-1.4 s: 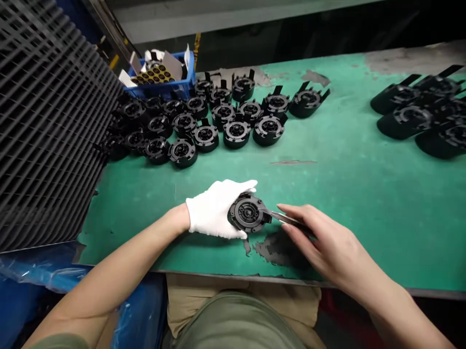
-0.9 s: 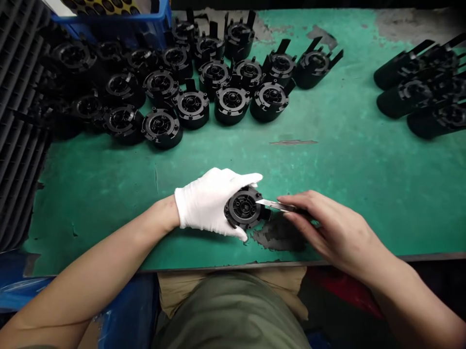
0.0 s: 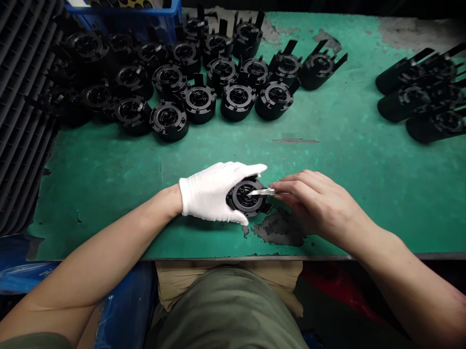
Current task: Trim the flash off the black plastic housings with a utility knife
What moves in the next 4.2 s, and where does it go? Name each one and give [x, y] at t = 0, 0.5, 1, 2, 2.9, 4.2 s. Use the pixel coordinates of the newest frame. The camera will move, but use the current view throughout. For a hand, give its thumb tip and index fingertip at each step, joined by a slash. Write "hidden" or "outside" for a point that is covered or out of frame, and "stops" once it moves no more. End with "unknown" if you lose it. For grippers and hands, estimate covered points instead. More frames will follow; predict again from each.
metal utility knife: [268, 192] [268, 193] [268, 194] [279, 192] [274, 195] [270, 202]
left hand: [247, 225]/[266, 167] [246, 225]/[267, 168] [246, 223]/[266, 173] [247, 224]/[262, 168] [249, 219]/[263, 170] [252, 232]/[245, 186]
right hand: [281, 196]/[273, 189] [281, 199]/[273, 192] [284, 200]/[273, 194] [288, 202]/[280, 190] [290, 205]/[279, 194] [276, 211]/[273, 200]

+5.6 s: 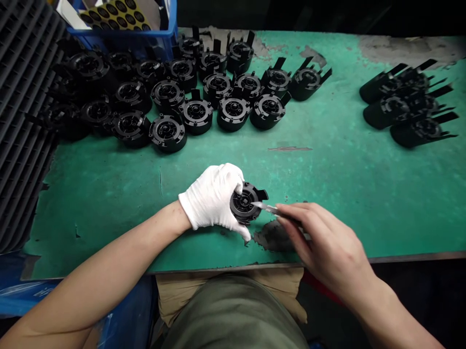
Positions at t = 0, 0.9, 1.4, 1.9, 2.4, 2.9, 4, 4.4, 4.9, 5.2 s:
metal utility knife: [273, 210] [268, 209] [267, 208] [267, 210] [269, 209] [263, 218] [266, 207] stops
left hand: [253, 241]/[236, 193] [252, 242]/[252, 181] [253, 243]/[252, 191] [253, 242]/[251, 191] [255, 242]/[250, 191] [256, 240]/[251, 193] [254, 241]/[251, 194] [254, 238]/[252, 189] [253, 238]/[252, 184] [250, 238]/[251, 179]
right hand: [281, 221]/[276, 209] [277, 220]/[271, 208] [275, 219]/[270, 208] [277, 222]/[271, 211] [277, 220]/[273, 210] [277, 227]/[268, 218] [284, 214]/[275, 209] [286, 221]/[266, 212] [288, 214]/[266, 207] [286, 215]/[267, 209]

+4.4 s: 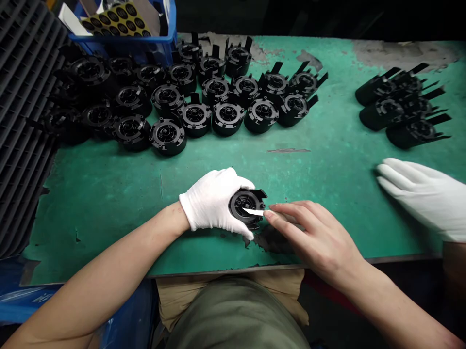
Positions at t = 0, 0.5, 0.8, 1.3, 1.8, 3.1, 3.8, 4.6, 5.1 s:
black round plastic housing: [246, 207] [246, 206] [246, 206] [254, 200] [246, 200] stops
metal utility knife: [263, 213] [264, 208] [264, 210] [293, 198] [283, 198] [266, 198] [267, 202] [267, 203] [264, 210]
left hand: [255, 240]/[252, 192] [254, 240]/[252, 186] [251, 240]/[252, 181] [251, 206]/[253, 176] [253, 240]/[255, 177] [252, 234]/[255, 178] stops
right hand: [287, 223]/[267, 214] [288, 217]/[266, 209] [286, 217]/[267, 211] [299, 205]/[292, 190] [288, 206]/[279, 194] [288, 207]/[271, 196] [288, 214]/[272, 199] [289, 217]/[270, 202] [285, 222]/[268, 208]

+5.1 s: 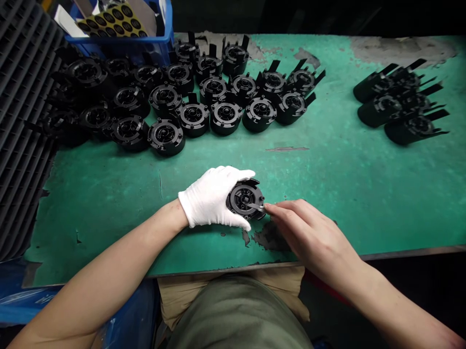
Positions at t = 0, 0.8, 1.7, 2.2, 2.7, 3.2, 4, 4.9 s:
black round plastic housing: [245, 199] [253, 203] [253, 204] [253, 204] [252, 205] [254, 205] [251, 202] [249, 203]
metal utility knife: [264, 208] [265, 189] [267, 190] [266, 190] [266, 191] [269, 193] [267, 198] [278, 206]
left hand: [251, 234]/[255, 175] [247, 227]/[256, 184] [251, 220]/[254, 190] [250, 220]/[254, 191] [248, 219]/[254, 189] [247, 219]/[254, 190] [255, 236]/[254, 185] [252, 231]/[259, 187]
right hand: [284, 220]/[268, 206] [278, 194]/[268, 187] [283, 185]/[267, 187] [287, 184]/[267, 188] [289, 183]/[266, 190] [292, 183]/[271, 190] [283, 205]/[272, 196] [288, 217]/[281, 208]

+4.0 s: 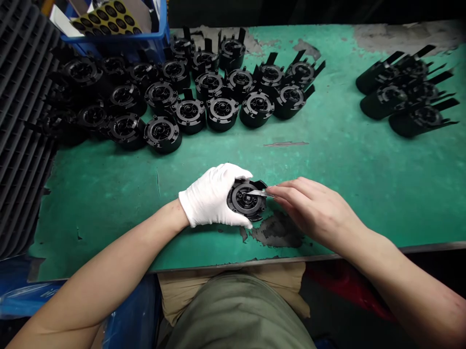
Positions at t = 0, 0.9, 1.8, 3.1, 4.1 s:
metal utility knife: [264, 193] [276, 202] [276, 199] [273, 197] [273, 211]
left hand: [252, 231]/[251, 180] [250, 227]/[257, 182] [249, 223]/[260, 189] [251, 220]/[258, 193] [251, 221]/[258, 187]
right hand: [281, 200]/[269, 191] [286, 212]/[278, 203] [296, 199]/[275, 193] [298, 196]/[271, 194] [304, 229]/[276, 207]

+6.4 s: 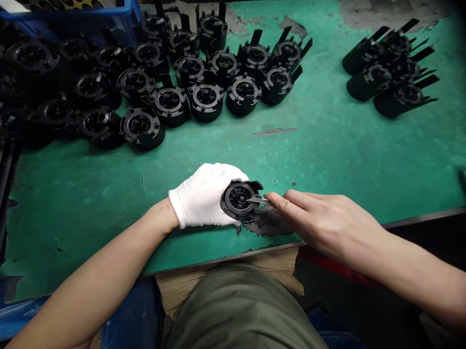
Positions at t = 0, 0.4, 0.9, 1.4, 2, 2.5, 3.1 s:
right hand: [297, 209]/[273, 198] [281, 219]/[269, 201] [280, 216]/[268, 199] [280, 217]/[269, 200] [283, 215]/[270, 203] [276, 221]/[267, 203] [276, 219]/[266, 201]

